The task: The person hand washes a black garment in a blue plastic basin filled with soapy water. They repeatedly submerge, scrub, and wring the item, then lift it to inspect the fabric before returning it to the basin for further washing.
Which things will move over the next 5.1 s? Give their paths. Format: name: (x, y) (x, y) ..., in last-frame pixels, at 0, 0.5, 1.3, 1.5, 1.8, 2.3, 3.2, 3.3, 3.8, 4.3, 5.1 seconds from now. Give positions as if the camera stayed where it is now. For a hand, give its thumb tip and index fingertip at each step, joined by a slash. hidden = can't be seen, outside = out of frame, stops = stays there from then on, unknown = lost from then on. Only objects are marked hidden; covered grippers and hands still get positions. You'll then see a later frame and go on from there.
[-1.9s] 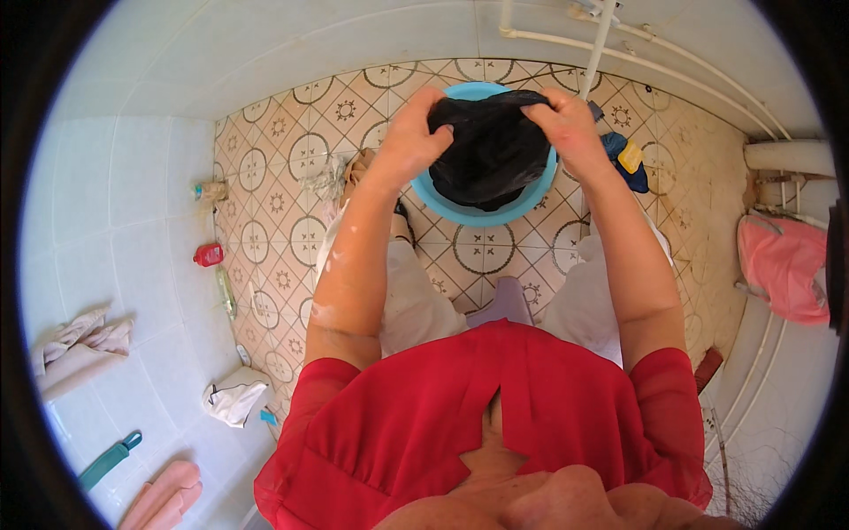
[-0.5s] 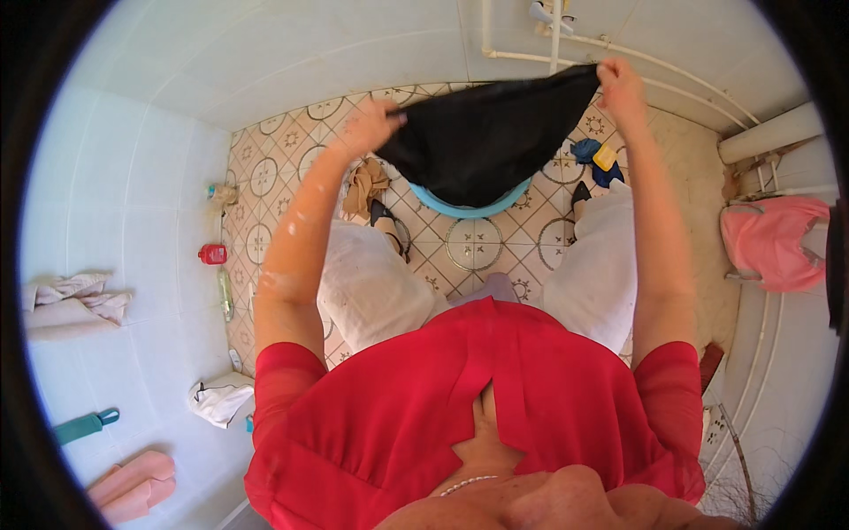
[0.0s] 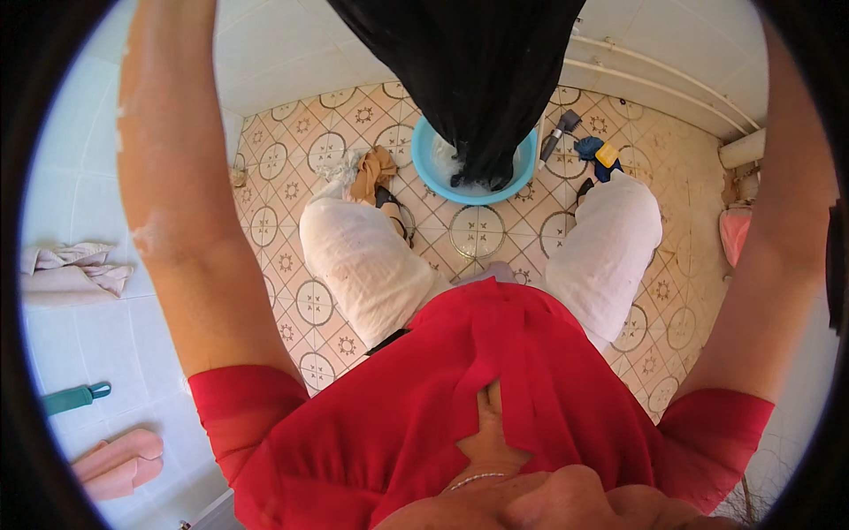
black garment: (476, 101) (462, 76) (475, 158) (476, 171) (477, 177) (493, 164) (491, 154) (477, 173) (475, 169) (476, 171) (493, 154)

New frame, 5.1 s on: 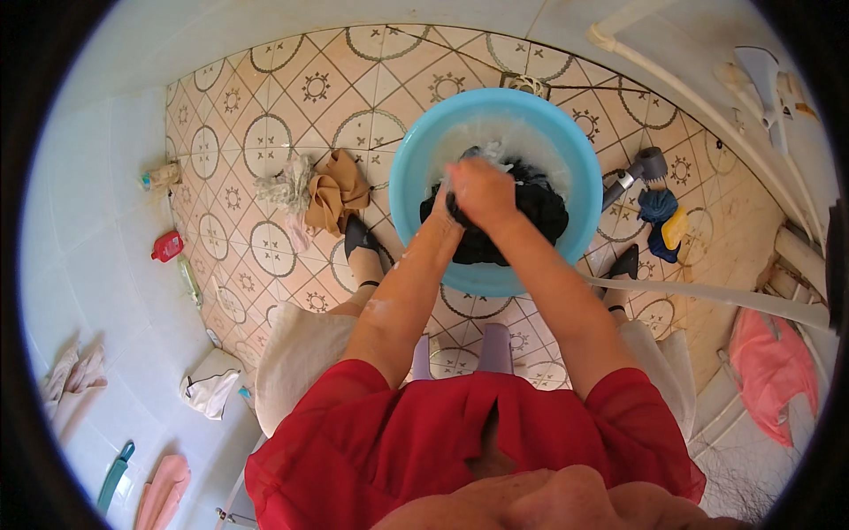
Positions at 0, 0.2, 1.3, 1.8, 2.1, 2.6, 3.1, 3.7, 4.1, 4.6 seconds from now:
black garment: (523, 212) (497, 205) (483, 208) (524, 209) (493, 221) (494, 232) (492, 214) (520, 221) (484, 219) (517, 219)
left hand: (467, 167)/(482, 162) (464, 159)/(481, 161) (468, 170)/(457, 152) (459, 155)/(475, 159) (488, 182)/(478, 172) (482, 212)/(475, 203) (483, 183)/(474, 163) (460, 176)/(475, 174) (449, 155)/(455, 154) (460, 168)/(476, 163)
right hand: (457, 168)/(468, 175) (516, 123)/(519, 130) (503, 169)/(506, 144) (451, 182)/(461, 181) (511, 184)/(521, 198) (518, 212)/(526, 220) (509, 189)/(525, 168) (448, 217)/(455, 206) (493, 184)/(496, 162) (440, 217)/(449, 211)

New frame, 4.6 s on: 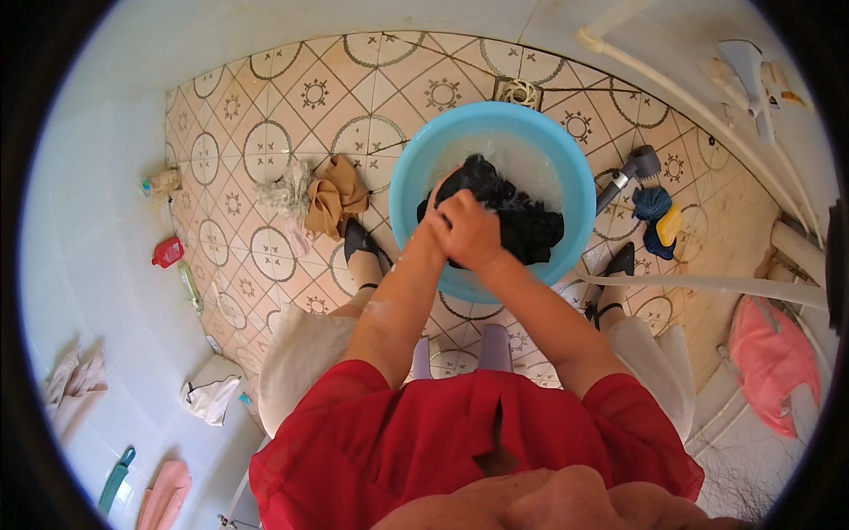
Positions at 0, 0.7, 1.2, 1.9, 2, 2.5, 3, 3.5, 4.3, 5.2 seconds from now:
black garment: (512, 220) (481, 228) (492, 222) (519, 225) (482, 239) (488, 214) (486, 230) (480, 224) (474, 218) (474, 220)
left hand: (455, 172)/(471, 167) (454, 154)/(469, 160) (469, 169)/(482, 170) (460, 164)/(471, 164) (461, 164)/(473, 161) (446, 154)/(456, 162) (471, 165)/(484, 167) (449, 152)/(464, 156) (433, 157)/(449, 157) (437, 157)/(449, 162)
right hand: (437, 220)/(445, 213) (485, 192)/(481, 162) (501, 149)/(509, 153) (441, 207)/(453, 204) (459, 174)/(472, 178) (517, 175)/(519, 150) (478, 157)/(489, 163) (488, 190)/(484, 163) (499, 191)/(498, 161) (491, 191)/(488, 167)

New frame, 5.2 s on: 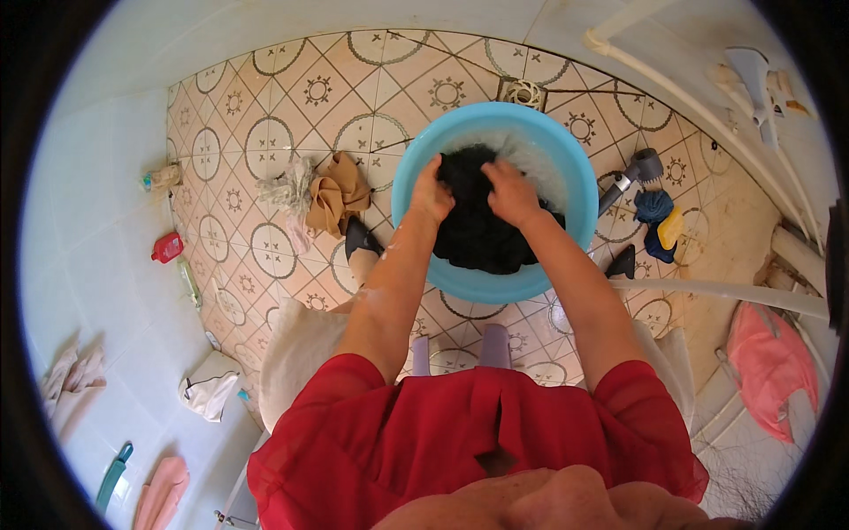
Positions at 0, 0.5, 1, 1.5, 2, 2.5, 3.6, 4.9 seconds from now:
black garment: (476, 220) (518, 222) (476, 222) (520, 226) (478, 220) (491, 235) (512, 430) (520, 329)
left hand: (440, 156)/(452, 161) (458, 163)/(470, 162) (442, 152)/(456, 155) (453, 167)/(461, 162) (442, 153)/(458, 156) (480, 190)/(493, 190) (535, 443)/(564, 398) (564, 326)/(557, 257)
right hand: (493, 191)/(490, 167) (440, 203)/(451, 202) (494, 186)/(492, 157) (443, 191)/(456, 196) (505, 185)/(500, 159) (493, 178)/(506, 180) (615, 434)/(555, 341) (589, 254)/(553, 185)

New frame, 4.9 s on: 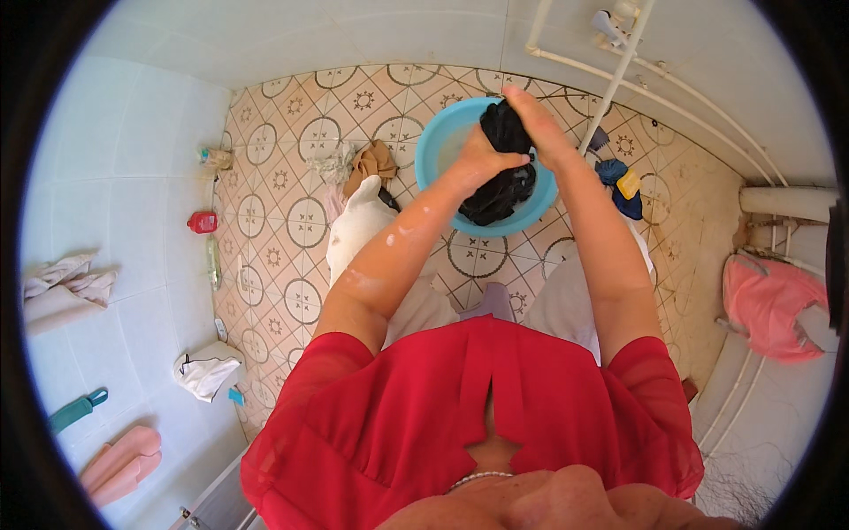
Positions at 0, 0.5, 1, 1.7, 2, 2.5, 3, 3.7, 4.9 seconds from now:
black garment: (503, 175) (498, 163) (521, 194) (509, 177) (510, 173) (519, 171) (509, 199) (508, 185) (511, 203)
left hand: (527, 157)/(514, 126) (459, 126)/(462, 111) (468, 162)/(476, 171) (422, 116)/(410, 122) (389, 111)/(379, 116) (362, 117)/(345, 122) (426, 122)/(498, 117) (399, 120)/(438, 129) (467, 132)/(529, 123)
right hand: (514, 88)/(503, 90) (580, 114)/(570, 118) (628, 125)/(613, 120) (597, 132)/(617, 132) (636, 125)/(639, 135) (642, 127)/(642, 139) (551, 181)/(541, 168) (596, 126)/(589, 130) (493, 183)/(480, 170)

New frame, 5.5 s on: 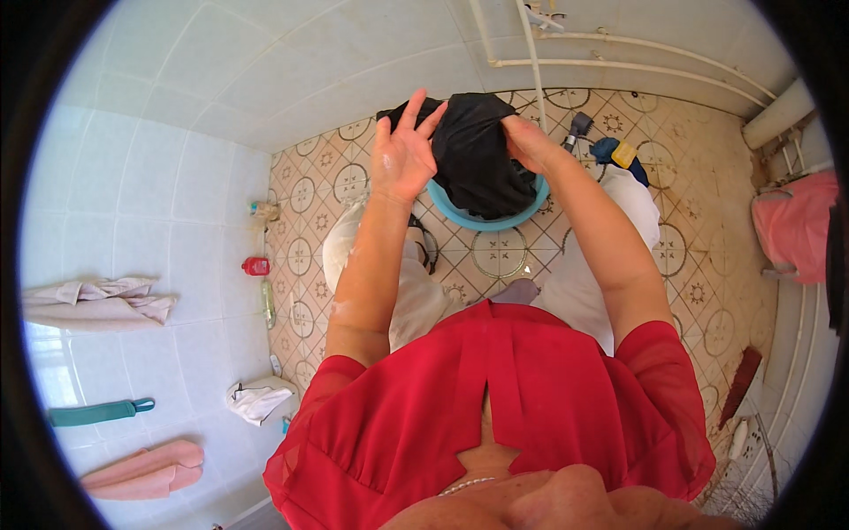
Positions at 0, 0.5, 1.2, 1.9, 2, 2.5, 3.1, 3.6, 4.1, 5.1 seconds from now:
black garment: (475, 154) (468, 155) (472, 143) (486, 190) (490, 188) (489, 164) (499, 154) (490, 152) (498, 159) (493, 183)
left hand: (386, 115)/(426, 92) (355, 126)/(392, 107) (378, 143)/(364, 142) (454, 148)/(455, 140) (458, 141)/(454, 130) (465, 165)/(458, 160) (452, 164)/(438, 146) (404, 136)/(405, 138) (429, 166)/(415, 140) (423, 184)/(422, 182)
right hand: (492, 115)/(476, 124) (513, 114)/(517, 117) (595, 56)/(602, 69) (463, 170)/(465, 149) (467, 159)/(474, 155) (488, 106)/(494, 127) (535, 74)/(537, 93) (527, 87)/(530, 103) (536, 81)/(537, 98) (517, 159)/(516, 141)

